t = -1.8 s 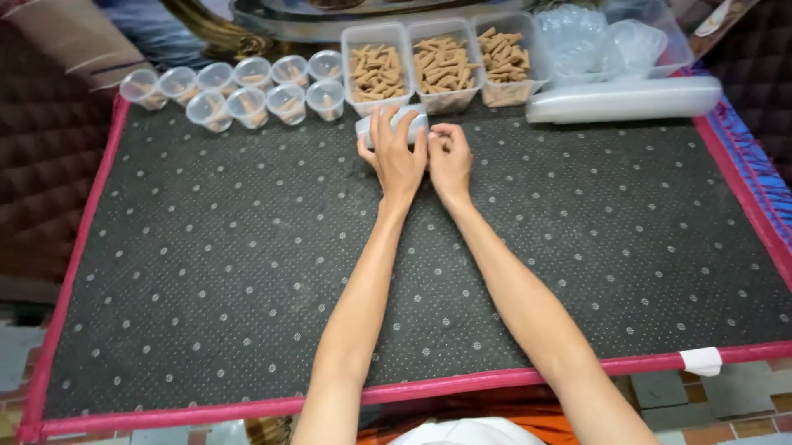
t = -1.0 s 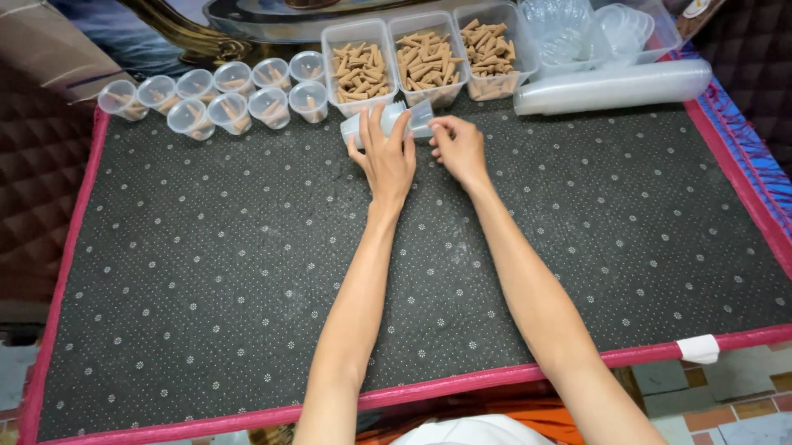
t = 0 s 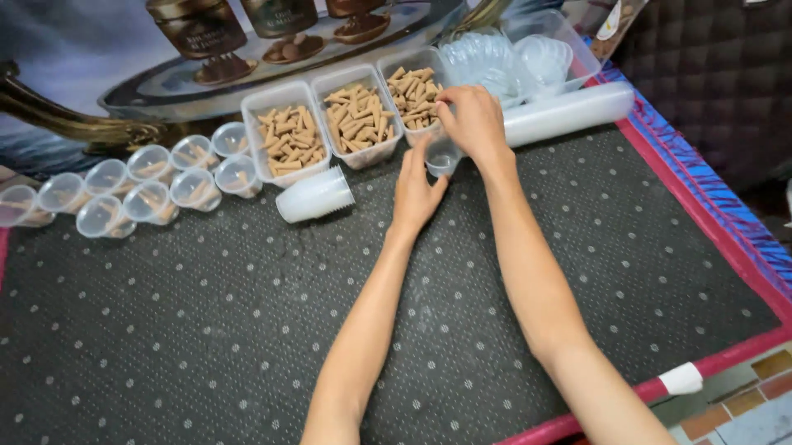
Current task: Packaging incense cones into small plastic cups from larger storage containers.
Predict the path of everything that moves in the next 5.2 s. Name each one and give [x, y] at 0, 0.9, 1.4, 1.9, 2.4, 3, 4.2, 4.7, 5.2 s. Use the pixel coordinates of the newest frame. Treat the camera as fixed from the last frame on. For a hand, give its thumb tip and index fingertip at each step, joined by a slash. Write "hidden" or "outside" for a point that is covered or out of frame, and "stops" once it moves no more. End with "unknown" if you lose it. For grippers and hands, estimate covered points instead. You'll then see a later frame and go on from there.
tan incense cone: hidden hidden hidden hidden [430, 143] [431, 154] [436, 161] stops
right hand: [440, 103]/[436, 101] [417, 98]/[423, 100] [418, 97]/[425, 103] [438, 104]/[445, 87] [442, 156]/[433, 145] [438, 152]/[430, 148] [404, 109]/[418, 117] [410, 111]/[418, 118] [433, 111]/[435, 110]

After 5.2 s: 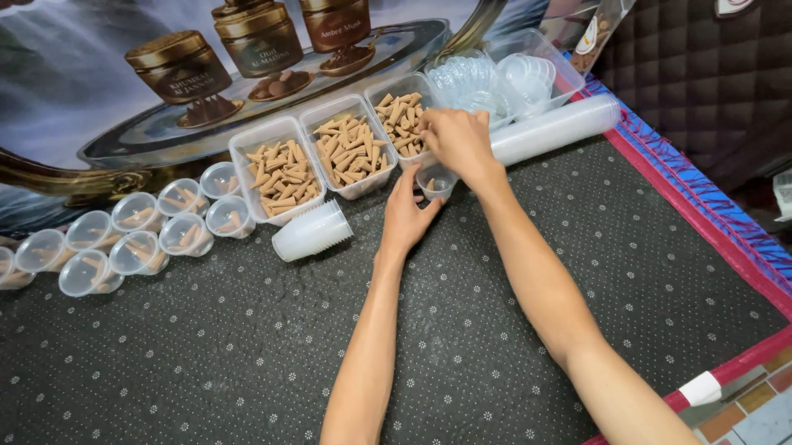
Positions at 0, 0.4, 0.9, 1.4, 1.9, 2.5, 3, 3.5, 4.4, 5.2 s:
tan incense cone: [421, 132] [424, 149] [427, 170] [429, 174] [432, 177] hidden hidden hidden hidden hidden
right hand: [424, 135]/[425, 134] [442, 164]/[428, 150] [433, 177]/[433, 172] [436, 175]/[440, 175] [430, 135]/[433, 138] [398, 138]/[408, 150] [402, 136]/[413, 156] [402, 138]/[415, 156] [440, 171]/[439, 169] [434, 167]/[433, 168]

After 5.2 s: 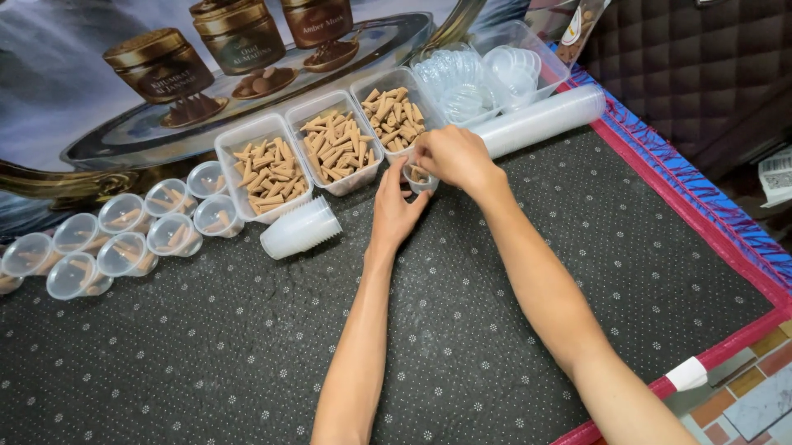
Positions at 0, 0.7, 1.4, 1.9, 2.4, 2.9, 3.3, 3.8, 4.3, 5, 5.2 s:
small clear plastic cup: [420, 176] [420, 185] [418, 185] [421, 174] [420, 174] [421, 174] [436, 175] [518, 161] [525, 162] stops
tan incense cone: hidden hidden hidden [421, 137] [416, 166] [420, 168] [438, 167] hidden hidden hidden hidden
left hand: [431, 193]/[406, 156] [432, 197]/[406, 165] [431, 195]/[405, 161] [429, 194]/[404, 157] [432, 193]/[408, 154] [432, 194]/[410, 155] [448, 194]/[420, 152] [522, 183]/[501, 144] [526, 180]/[511, 145] [526, 187]/[511, 149] [527, 187]/[511, 149]
right hand: [423, 162]/[422, 164] [377, 135]/[392, 146] [379, 136]/[397, 148] [428, 131]/[432, 133] [425, 165]/[427, 165] [425, 168]/[425, 167] [443, 154]/[437, 155] [539, 98]/[534, 93] [526, 74]/[529, 59] [519, 81]/[516, 76] [523, 74]/[519, 72]

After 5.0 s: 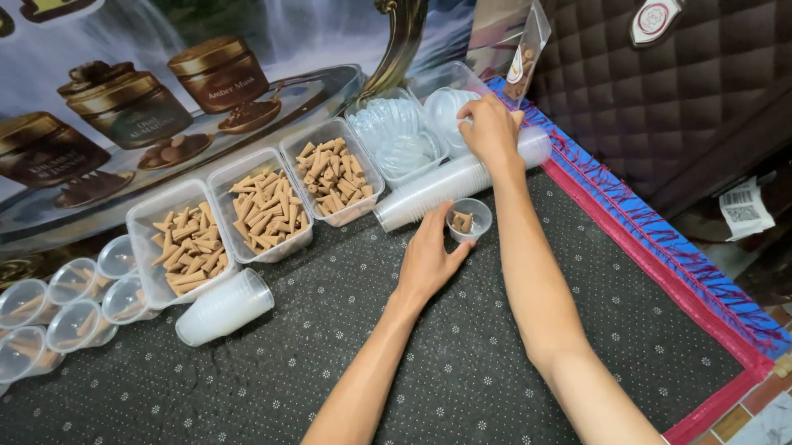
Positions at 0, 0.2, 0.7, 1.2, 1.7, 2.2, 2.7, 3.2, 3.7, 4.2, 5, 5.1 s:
round clear plastic lid: hidden hidden [470, 157] [476, 231] [465, 227] [473, 247] [473, 240] [463, 236] [473, 237] [461, 226] [470, 224] [463, 224]
left hand: [470, 244]/[451, 202] [471, 244]/[452, 202] [475, 248]/[450, 203] [463, 239]/[465, 235] [449, 224]/[457, 222] [463, 234]/[474, 240] [470, 241]/[468, 243] [450, 222]/[460, 233] [482, 256]/[473, 246] [445, 219]/[457, 226] [464, 236]/[464, 234] [451, 225]/[456, 228]
right hand: [463, 123]/[460, 118] [465, 117]/[461, 114] [492, 142]/[485, 133] [508, 217]/[486, 216] [488, 218]/[473, 225] [481, 222]/[469, 229] [488, 219]/[474, 227] [482, 226]/[467, 232] [490, 219]/[475, 222] [481, 227]/[465, 233] [491, 217]/[473, 221] [484, 223]/[467, 228]

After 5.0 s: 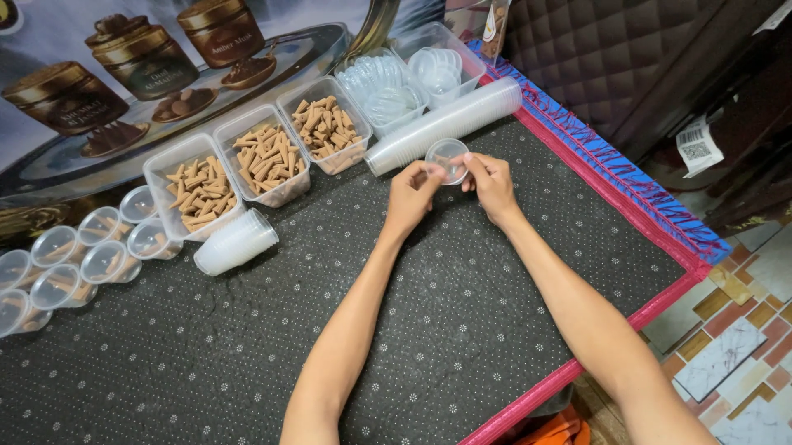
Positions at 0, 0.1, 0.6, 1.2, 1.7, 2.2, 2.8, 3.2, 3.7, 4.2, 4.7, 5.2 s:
left hand: [443, 171]/[443, 170] [430, 162]/[435, 165] [425, 157]/[438, 156] [418, 159]/[427, 167] [425, 159]/[437, 165] [421, 161]/[429, 166] [425, 161]/[436, 157] [421, 157]/[431, 164] [426, 161]/[438, 158] [414, 158]/[427, 159] [443, 168]/[446, 163] [414, 158]/[427, 164]
right hand: [467, 156]/[451, 162] [460, 161]/[446, 168] [459, 163]/[444, 167] [457, 166]/[443, 171] [457, 167]/[443, 171] [457, 168]/[443, 173] [458, 167]/[445, 173] [454, 166]/[439, 173] [461, 162]/[447, 166] [454, 169]/[439, 171] [465, 157]/[449, 160] [457, 167]/[441, 167]

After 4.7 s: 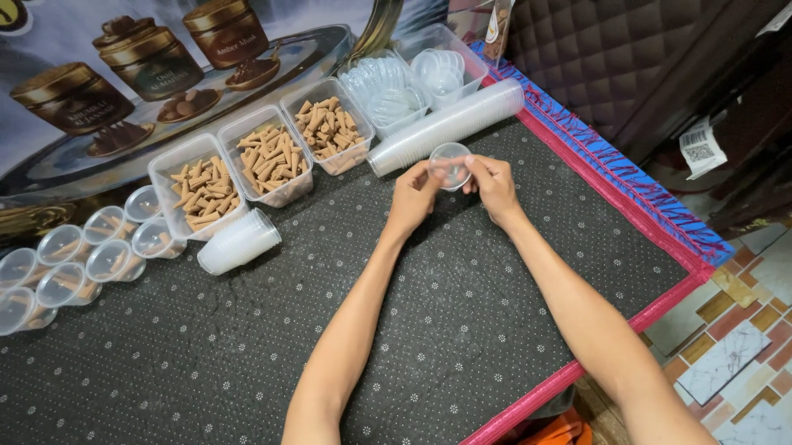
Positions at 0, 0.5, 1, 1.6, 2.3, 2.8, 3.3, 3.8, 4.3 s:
left hand: [445, 169]/[448, 164] [416, 159]/[429, 165] [450, 175]/[447, 167] [422, 158]/[435, 159] [419, 157]/[428, 163] [439, 162]/[447, 165] [420, 159]/[430, 165] [437, 162]/[443, 160] [426, 158]/[435, 159]

